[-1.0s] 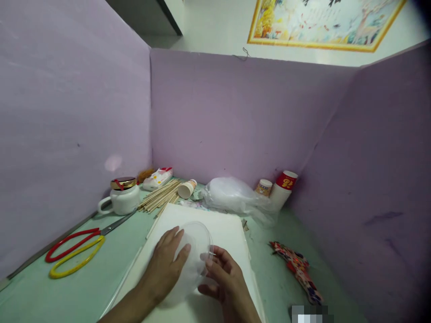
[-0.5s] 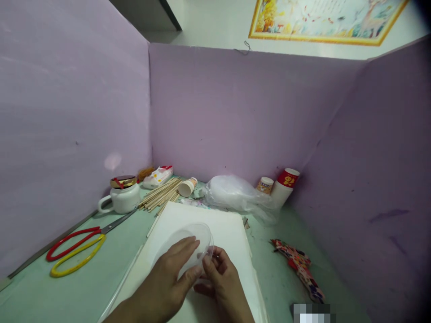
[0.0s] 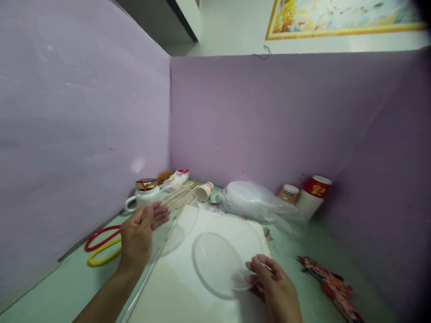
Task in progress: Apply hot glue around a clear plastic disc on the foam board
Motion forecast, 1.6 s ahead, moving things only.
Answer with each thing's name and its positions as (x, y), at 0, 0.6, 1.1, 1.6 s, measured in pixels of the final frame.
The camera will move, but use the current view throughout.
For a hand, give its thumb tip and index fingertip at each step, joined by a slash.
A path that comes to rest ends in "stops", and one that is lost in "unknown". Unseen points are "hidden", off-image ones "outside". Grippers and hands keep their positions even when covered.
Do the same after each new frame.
small flat clear plastic disc: (178, 228) (194, 221) (195, 245) (198, 254)
large clear plastic lid: (225, 264) (259, 238) (246, 241) (224, 250)
left hand: (152, 205)/(159, 204) (183, 236)/(194, 229) (190, 271)/(192, 277) (205, 238)/(203, 249)
right hand: (249, 256)/(254, 257) (275, 251)/(276, 258) (265, 251)/(266, 257) (245, 253)/(247, 261)

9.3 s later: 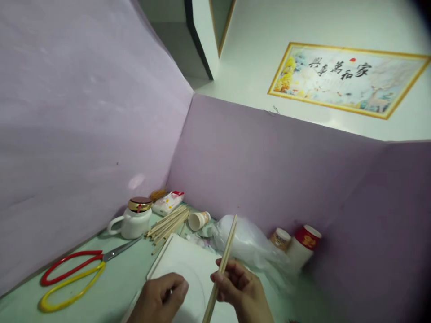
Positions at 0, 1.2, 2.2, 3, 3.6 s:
wooden chopstick: (220, 269) outside outside outside outside
wooden chopstick: (222, 270) outside outside outside outside
right hand: (214, 272)/(215, 266) outside (241, 302)/(226, 306) (238, 301)/(224, 302) (226, 303)/(217, 321)

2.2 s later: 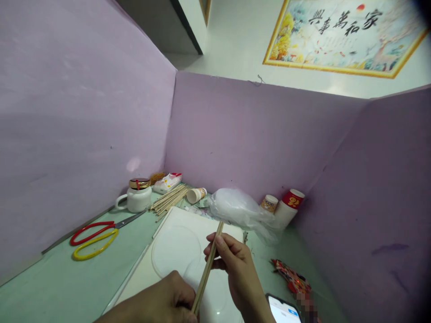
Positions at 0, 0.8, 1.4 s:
wooden chopstick: (207, 268) (205, 267) (199, 274)
left hand: outside (186, 313)/(183, 321) (189, 280)/(190, 279)
right hand: (215, 235)/(207, 241) (215, 235)/(207, 240) (205, 238)/(200, 251)

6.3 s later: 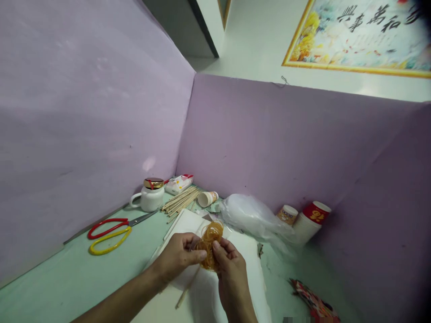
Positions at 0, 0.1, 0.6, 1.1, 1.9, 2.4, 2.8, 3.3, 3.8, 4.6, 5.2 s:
clear bag of rubber bands: (210, 244) (209, 244) (210, 238) (200, 246) (194, 225) (198, 231) (202, 238) (194, 274) (206, 271) (198, 266) (199, 268)
left hand: (208, 252)/(203, 252) (206, 250)/(203, 251) (193, 239)/(203, 238) (196, 232)/(197, 233) (188, 221)/(186, 217) (190, 225)/(184, 223) (194, 233)/(188, 231) (201, 268)/(199, 277) (197, 267)/(203, 267) (196, 249)/(199, 252) (201, 245)/(203, 251)
right hand: (214, 241)/(211, 237) (215, 239)/(209, 236) (230, 233)/(211, 235) (211, 249)/(217, 232) (218, 246)/(217, 248) (233, 240)/(228, 243) (221, 243)/(221, 243) (211, 256)/(208, 256) (231, 239)/(236, 240) (214, 266)/(210, 257) (202, 273)/(203, 264)

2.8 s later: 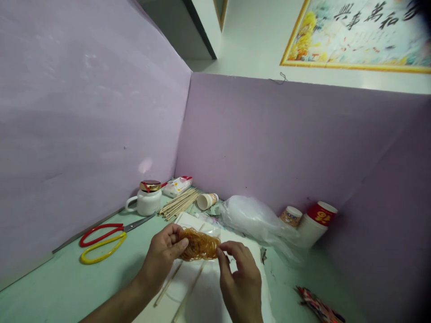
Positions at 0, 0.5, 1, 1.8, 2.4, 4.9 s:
clear bag of rubber bands: (199, 245) (191, 284) (205, 281) (196, 275) (198, 276) hidden
left hand: (191, 239)/(184, 237) (198, 278)/(195, 289) (193, 277)/(200, 277) (192, 257)/(196, 260) (198, 252)/(201, 258) unknown
right hand: (220, 250)/(220, 250) (208, 264)/(205, 264) (231, 245)/(236, 246) (212, 276)/(209, 265) (199, 284)/(200, 273) unknown

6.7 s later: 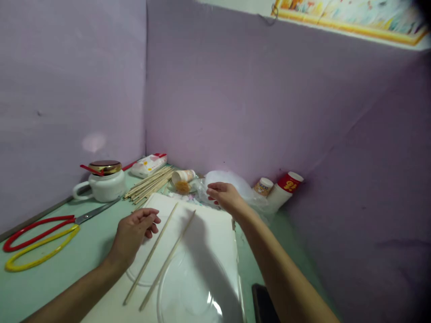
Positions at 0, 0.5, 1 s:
wooden chopstick: (152, 252) (160, 237) (154, 227)
wooden chopstick: (169, 258) (175, 249) (162, 232)
left hand: (158, 213)/(158, 212) (161, 276)/(152, 275) (150, 247)/(148, 253)

